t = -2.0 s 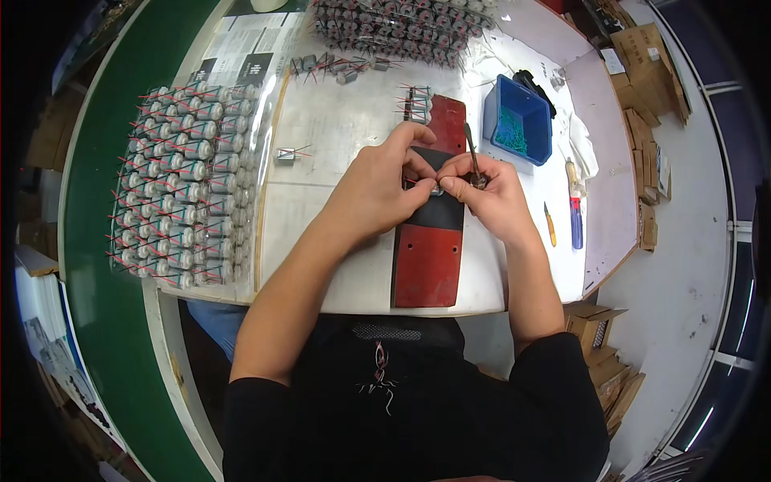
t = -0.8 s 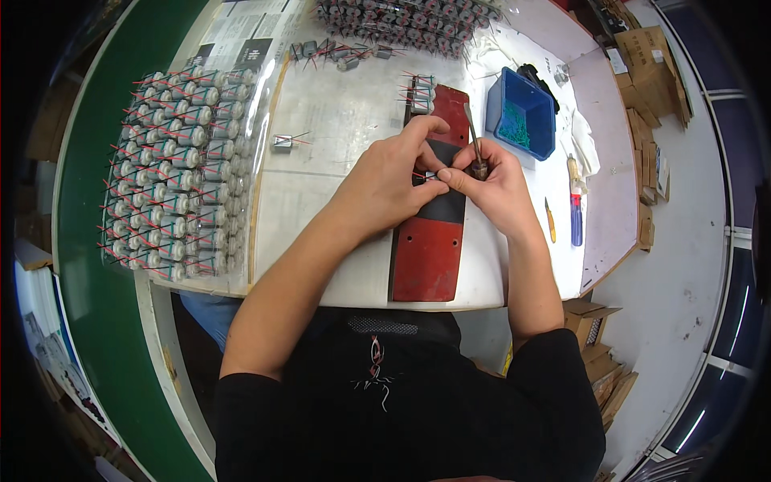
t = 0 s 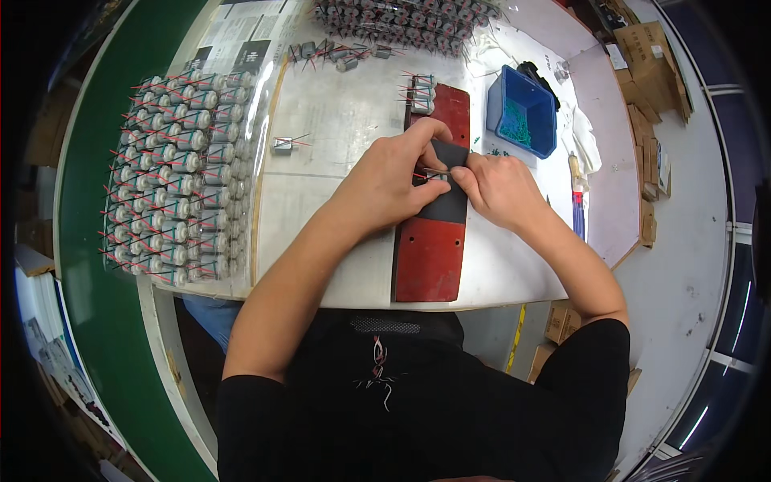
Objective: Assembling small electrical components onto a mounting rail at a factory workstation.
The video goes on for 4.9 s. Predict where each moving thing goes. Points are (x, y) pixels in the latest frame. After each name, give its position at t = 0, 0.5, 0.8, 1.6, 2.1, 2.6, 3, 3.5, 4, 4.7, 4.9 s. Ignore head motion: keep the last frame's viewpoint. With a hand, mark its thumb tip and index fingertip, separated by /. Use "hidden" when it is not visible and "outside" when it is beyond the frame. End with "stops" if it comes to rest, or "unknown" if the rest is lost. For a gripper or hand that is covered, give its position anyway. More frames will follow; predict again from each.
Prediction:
dark-handled screwdriver: (455, 172) (451, 168) (451, 171) (446, 181) (504, 158) (467, 166) (496, 165) (522, 153) (513, 188) (527, 195) (523, 193)
small silver motor with wires: (437, 178) (434, 172) (434, 172) (428, 165) (419, 117) stops
small silver motor with wires: (283, 146) (283, 146) (283, 146) hidden hidden hidden (402, 203) (433, 207) hidden hidden hidden
left hand: (441, 187)/(444, 141) (438, 180)/(442, 137) (437, 180)/(443, 140) (347, 162)/(349, 129) (353, 177)/(350, 153) (332, 184)/(335, 149) (412, 213)/(411, 150) (420, 222)/(442, 173) (451, 208)/(447, 150) (461, 211)/(462, 148) (461, 209)/(458, 146)
right hand: (449, 171)/(476, 181) (443, 167)/(472, 177) (445, 173)/(474, 181) (437, 181)/(433, 162) (486, 166)/(492, 162) (463, 173)/(471, 170) (472, 168)/(475, 165) (479, 159)/(475, 155) (463, 198)/(458, 194) (475, 198)/(475, 193) (474, 194)/(475, 190)

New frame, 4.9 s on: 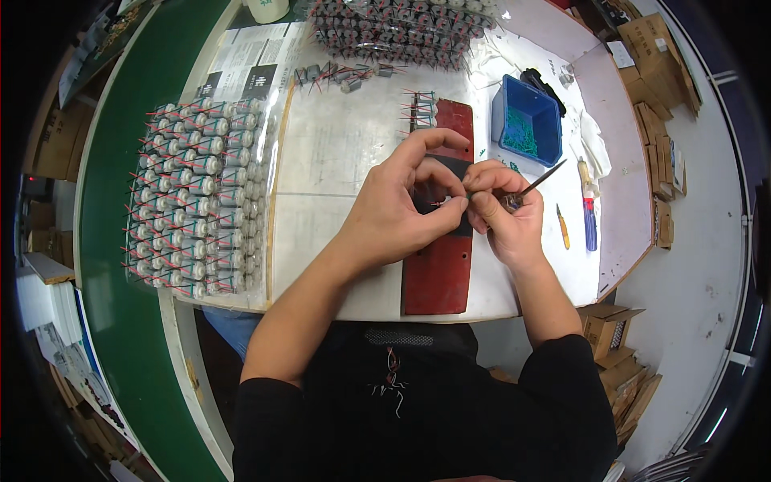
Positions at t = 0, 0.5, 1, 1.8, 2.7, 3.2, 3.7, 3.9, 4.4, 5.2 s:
dark-handled screwdriver: (523, 193) (491, 168) (484, 164) (466, 200) (496, 211) (519, 182) (480, 169) (476, 167) (475, 166) (483, 161)
left hand: (461, 209)/(458, 146) (433, 189)/(437, 139) (433, 184)/(432, 138) (433, 192)/(437, 146) (452, 186)/(452, 143) (462, 192)/(453, 135) (433, 192)/(443, 148) (434, 189)/(441, 143) (438, 191)/(442, 144) (444, 193)/(446, 141)
right hand: (474, 194)/(475, 190) (452, 184)/(455, 182) (446, 181)/(452, 178) (448, 201)/(460, 193) (474, 180)/(472, 174) (477, 184)/(473, 180) (454, 184)/(458, 183) (449, 184)/(455, 182) (445, 184)/(451, 179) (462, 170)/(470, 174)

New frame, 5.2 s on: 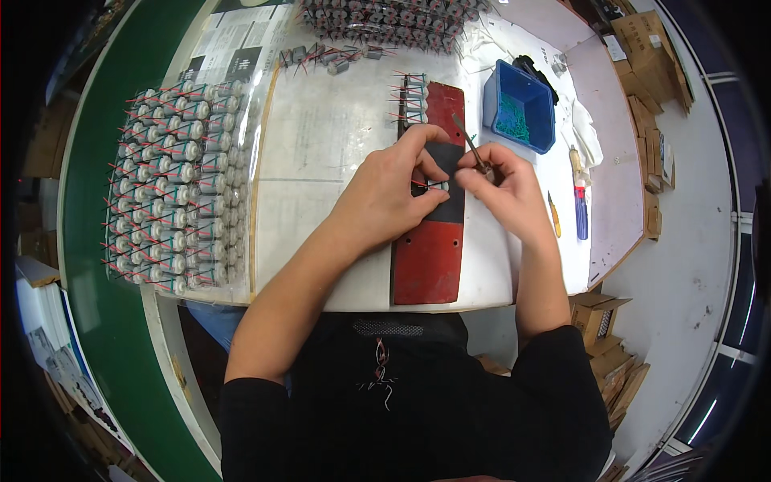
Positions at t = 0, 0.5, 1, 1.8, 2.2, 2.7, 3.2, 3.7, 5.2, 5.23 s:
dark-handled screwdriver: (479, 160) (462, 183) (453, 182) (461, 184) (431, 187) (504, 149) (488, 157) (485, 159) (492, 167) (493, 168)
small silver motor with wires: (440, 186) (440, 187) (440, 187) (439, 187) (422, 169) (416, 133) stops
bunch of small wired motors: (330, 57) (330, 57) (330, 57) (330, 57) (330, 57) (330, 57) (330, 57) (332, 50) (323, 108) (322, 114)
left hand: (441, 193)/(442, 141) (441, 197)/(441, 149) (441, 196)/(441, 153) (441, 199)/(445, 155) (367, 96)/(347, 71) (372, 103)/(355, 75) (399, 123)/(398, 99) (352, 66)/(344, 42) (354, 113)/(353, 95) (353, 121)/(350, 101)
right hand: (459, 170)/(466, 174) (459, 182)/(487, 189) (451, 186)/(480, 188) (460, 185)/(479, 192) (437, 184)/(431, 168) (498, 155)/(500, 146) (492, 173)/(494, 163) (487, 172)/(493, 165) (497, 185)/(502, 170) (496, 184)/(501, 169)

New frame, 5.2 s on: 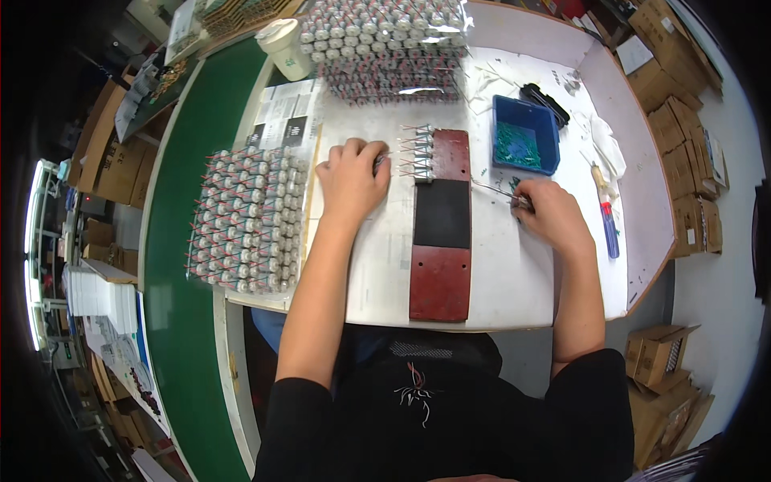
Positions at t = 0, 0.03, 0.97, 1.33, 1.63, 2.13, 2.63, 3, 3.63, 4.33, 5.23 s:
dark-handled screwdriver: (513, 198) (513, 199) (513, 190) (509, 183) (517, 177) (506, 187) (485, 215) (491, 217) (480, 197) (480, 197) (486, 198)
bunch of small wired motors: (359, 163) (359, 167) (360, 203) (348, 210) stops
small silver motor with wires: hidden hidden hidden (382, 191) (432, 223) (444, 216) (439, 213) (438, 213) (445, 220) stops
left hand: (385, 165)/(383, 150) (384, 171)/(381, 155) (385, 212)/(384, 186) (392, 203)/(385, 177) (437, 241)/(442, 219) (439, 229)/(436, 208) (443, 235)/(440, 225) (445, 232)/(443, 219) (439, 232)/(442, 220) (452, 230)/(444, 198) (456, 229)/(452, 206)
right hand: (519, 214)/(523, 200) (518, 213)/(522, 199) (514, 201)/(522, 196) (514, 195)/(516, 183) (496, 192)/(497, 185) (475, 204)/(475, 198) (451, 228)/(456, 219) (451, 226)/(456, 220) (458, 216)/(461, 213) (458, 215)/(464, 213) (461, 217)/(468, 210)

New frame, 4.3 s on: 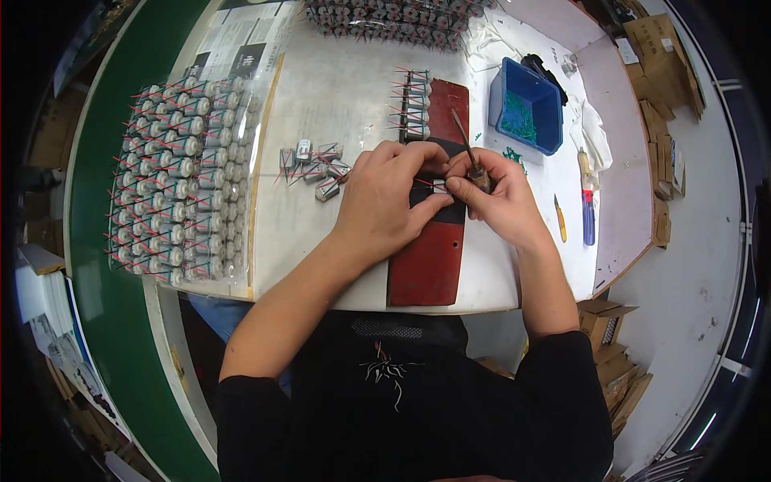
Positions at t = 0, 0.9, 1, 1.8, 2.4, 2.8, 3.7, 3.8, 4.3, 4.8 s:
dark-handled screwdriver: (473, 164) (479, 166) (485, 162) (457, 183) (453, 184) (458, 188) (438, 189) (428, 166) (498, 163) (501, 178)
small silver motor with wires: (441, 186) (439, 187) (440, 187) (441, 188) (440, 188) (441, 188) (420, 164) (418, 146) stops
small silver motor with wires: hidden hidden hidden hidden hidden hidden hidden (347, 171) (365, 153) (419, 191)
left hand: (438, 198)/(436, 161) (444, 198)/(443, 170) (445, 199)/(446, 173) (442, 197)/(443, 174) (441, 199)/(440, 175) (440, 198)/(445, 177) (342, 162)/(351, 131) (341, 172)/(349, 145) (357, 169)/(364, 145) (415, 204)/(420, 178)
right hand: (446, 181)/(451, 179) (447, 184)/(455, 176) (452, 180)/(461, 175) (453, 180)/(482, 190) (451, 178)/(464, 190) (452, 184)/(470, 199) (435, 179)/(441, 168) (429, 164)/(434, 151) (490, 179)/(499, 167) (505, 198)/(508, 187)

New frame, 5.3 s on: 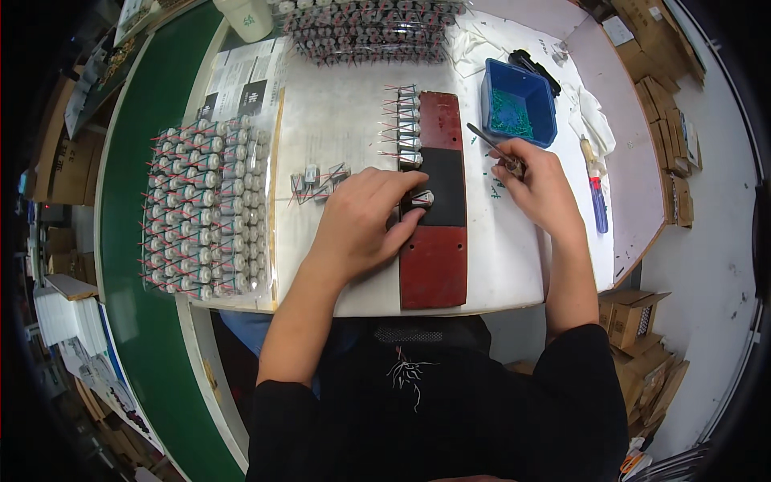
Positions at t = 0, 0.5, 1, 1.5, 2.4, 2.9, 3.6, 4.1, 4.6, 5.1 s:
dark-handled screwdriver: (504, 157) (514, 157) (496, 194) (500, 176) (462, 172) (460, 175) (459, 171) (471, 169) (464, 170) (463, 170)
left hand: (421, 214)/(420, 181) (421, 212)/(429, 180) (429, 224)/(433, 209) (427, 207)/(422, 193) (423, 211)/(419, 193) (426, 210)/(421, 193) (438, 208)/(430, 185) (438, 209)/(426, 172) (437, 212)/(419, 174) (438, 212)/(425, 181)
right hand: (499, 166)/(502, 159) (476, 170)/(475, 164) (446, 215)/(446, 203) (455, 190)/(454, 182) (445, 193)/(448, 188) (444, 194)/(448, 190) (442, 191)/(453, 186) (442, 192)/(448, 189) (437, 194)/(441, 193) (439, 196)/(440, 194)

